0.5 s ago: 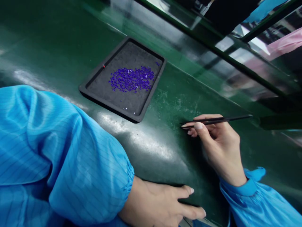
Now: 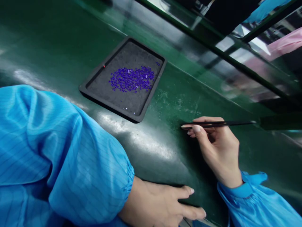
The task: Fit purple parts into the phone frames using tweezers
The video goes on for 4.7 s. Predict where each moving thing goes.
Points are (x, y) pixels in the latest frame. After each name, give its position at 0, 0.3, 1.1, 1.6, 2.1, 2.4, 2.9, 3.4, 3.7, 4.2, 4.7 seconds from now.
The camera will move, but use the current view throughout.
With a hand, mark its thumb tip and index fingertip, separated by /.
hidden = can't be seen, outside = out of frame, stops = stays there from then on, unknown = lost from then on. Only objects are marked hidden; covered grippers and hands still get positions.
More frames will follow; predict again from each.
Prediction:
left hand: (150, 214)/(161, 225) (151, 216)/(152, 214) (152, 220)/(154, 220) (152, 221)/(158, 224) (152, 216)/(152, 214) (150, 214)/(156, 219) (150, 217)/(153, 216) (149, 212)/(153, 217) (149, 217)/(150, 215) (151, 220)/(161, 226) (155, 217)/(152, 215)

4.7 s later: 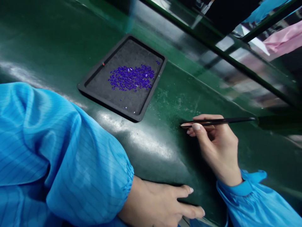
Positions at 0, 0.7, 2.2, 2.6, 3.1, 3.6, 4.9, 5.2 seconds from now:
black tweezers: (217, 122) (217, 122) (216, 121) (215, 122) (216, 119) (214, 118) (225, 120) (223, 122)
left hand: (154, 216)/(151, 213) (154, 219)/(150, 210) (150, 222)/(158, 222) (150, 220)/(156, 223) (150, 217)/(152, 217) (150, 214)/(151, 214) (151, 222)/(152, 217) (150, 222)/(156, 218)
right hand: (191, 123)/(194, 118) (193, 121)/(195, 116) (190, 123)/(192, 116) (190, 124)/(192, 116) (192, 120)/(194, 114) (190, 121)/(192, 113) (202, 118)/(204, 115) (201, 121)/(201, 120)

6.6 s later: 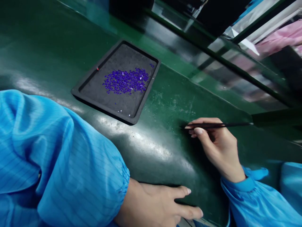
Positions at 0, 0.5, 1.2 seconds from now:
black tweezers: (217, 125) (226, 120) (221, 124)
right hand: (195, 126)/(192, 122) (205, 120)/(204, 117) (199, 125)/(198, 122)

